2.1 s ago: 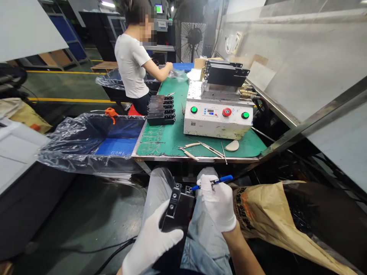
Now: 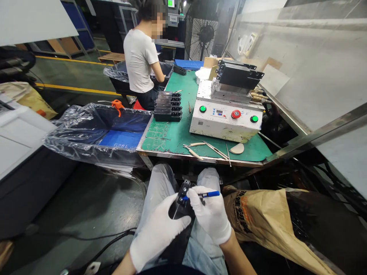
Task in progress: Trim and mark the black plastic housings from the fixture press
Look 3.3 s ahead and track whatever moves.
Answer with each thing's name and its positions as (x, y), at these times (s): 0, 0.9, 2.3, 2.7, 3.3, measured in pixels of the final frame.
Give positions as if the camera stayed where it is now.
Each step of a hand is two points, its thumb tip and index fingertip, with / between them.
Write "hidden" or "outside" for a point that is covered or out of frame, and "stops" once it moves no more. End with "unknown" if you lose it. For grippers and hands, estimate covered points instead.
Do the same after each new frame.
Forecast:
blue marker pen: (202, 196) (249, 184) (273, 120) (274, 118) (278, 109)
black plastic housing: (178, 224) (167, 121) stops
black plastic housing: (237, 65) (237, 65) (237, 65) (240, 66) (231, 2)
black plastic housing: (240, 77) (240, 77) (240, 77) (240, 77) (245, 57)
left hand: (188, 216)/(188, 194) (169, 120)/(170, 114) (222, 71)/(220, 68) (246, 57)/(239, 61) (235, 11)/(222, 17)
right hand: (191, 190)/(187, 195) (242, 179)/(231, 178) (263, 123)/(261, 126) (273, 122)/(270, 126) (247, 65)/(250, 58)

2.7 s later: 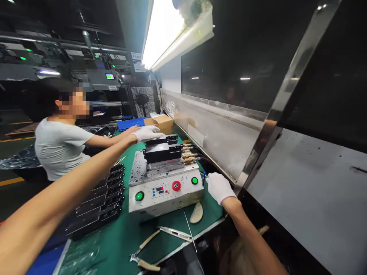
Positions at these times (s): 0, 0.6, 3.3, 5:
black plastic housing: (161, 140) (123, 119) (80, 257) (80, 257)
black plastic housing: (163, 154) (157, 143) (97, 265) (97, 265)
left hand: (161, 135)/(158, 136) (125, 123)/(121, 121) outside (181, 170)/(182, 163)
right hand: (206, 178)/(206, 180) (160, 146)/(162, 138) unknown

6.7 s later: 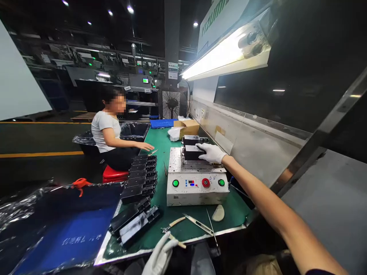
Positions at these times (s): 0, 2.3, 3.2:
left hand: (162, 246)/(170, 230) (177, 172)/(178, 175) outside
right hand: (199, 156)/(196, 144) (216, 173)/(211, 167) (215, 240)/(216, 247)

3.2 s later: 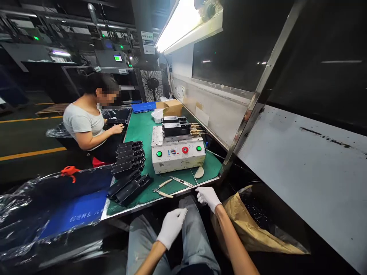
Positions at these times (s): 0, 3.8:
left hand: (188, 209)/(188, 217) (168, 221)/(174, 235)
right hand: (194, 187)/(196, 191) (201, 154)/(203, 153)

